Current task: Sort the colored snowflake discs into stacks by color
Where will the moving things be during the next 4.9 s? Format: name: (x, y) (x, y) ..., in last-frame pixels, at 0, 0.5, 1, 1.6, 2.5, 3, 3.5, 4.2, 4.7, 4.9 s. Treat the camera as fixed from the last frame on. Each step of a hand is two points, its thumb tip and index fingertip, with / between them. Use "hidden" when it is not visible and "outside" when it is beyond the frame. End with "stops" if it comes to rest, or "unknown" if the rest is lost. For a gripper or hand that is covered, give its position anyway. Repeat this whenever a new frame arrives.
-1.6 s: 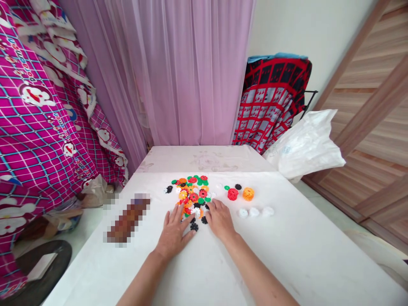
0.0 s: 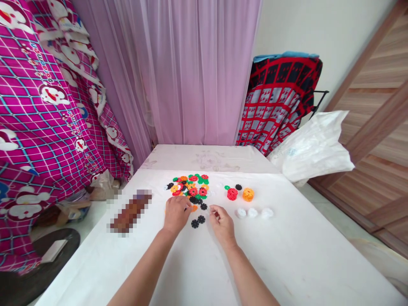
orange snowflake disc: (194, 208) (208, 209) (218, 206) (219, 206) (221, 205) (221, 205) hidden hidden hidden hidden
orange snowflake disc: hidden hidden hidden (205, 187) (205, 187) (207, 190) (212, 195) (220, 202) (220, 203) hidden
left hand: (191, 207)/(191, 208) (196, 215)/(198, 213) (170, 208)/(173, 206) (161, 203)/(162, 200) stops
right hand: (212, 213)/(209, 209) (212, 210)/(210, 211) (220, 210)/(221, 206) (218, 194)/(214, 192) (207, 190)/(207, 187) (207, 195)/(206, 191) unknown

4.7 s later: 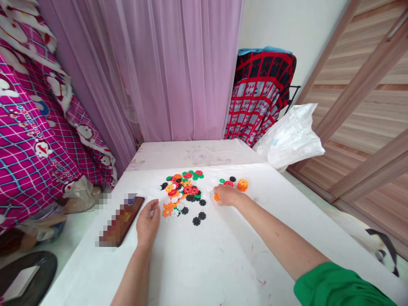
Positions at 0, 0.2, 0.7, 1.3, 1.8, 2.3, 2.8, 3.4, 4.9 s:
orange snowflake disc: (187, 184) (187, 184) (187, 184) (188, 183) (217, 195) (217, 198) (219, 200) hidden hidden
orange snowflake disc: hidden hidden hidden hidden (190, 185) (190, 185) (190, 185) (192, 184) (217, 197)
right hand: (220, 202)/(217, 196) (211, 198)/(207, 192) (200, 191)/(196, 191) (191, 187)/(187, 180) (220, 198)/(217, 196) (221, 201)/(216, 197) (205, 189)/(200, 185) (192, 188)/(191, 183) (220, 201)/(214, 196)

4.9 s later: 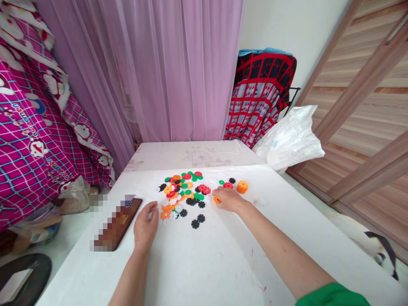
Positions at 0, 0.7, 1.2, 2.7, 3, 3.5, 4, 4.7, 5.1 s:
orange snowflake disc: (191, 196) (191, 196) (191, 196) (191, 196) (190, 195) (190, 196) (216, 191) (218, 198) (218, 198)
right hand: (219, 203)/(213, 198) (196, 188)/(190, 187) (190, 190)/(188, 183) (197, 196)/(195, 195) (190, 196)/(190, 195) (191, 200)/(187, 193) (216, 195)/(211, 188) (220, 202)/(215, 196) (193, 199)/(186, 198)

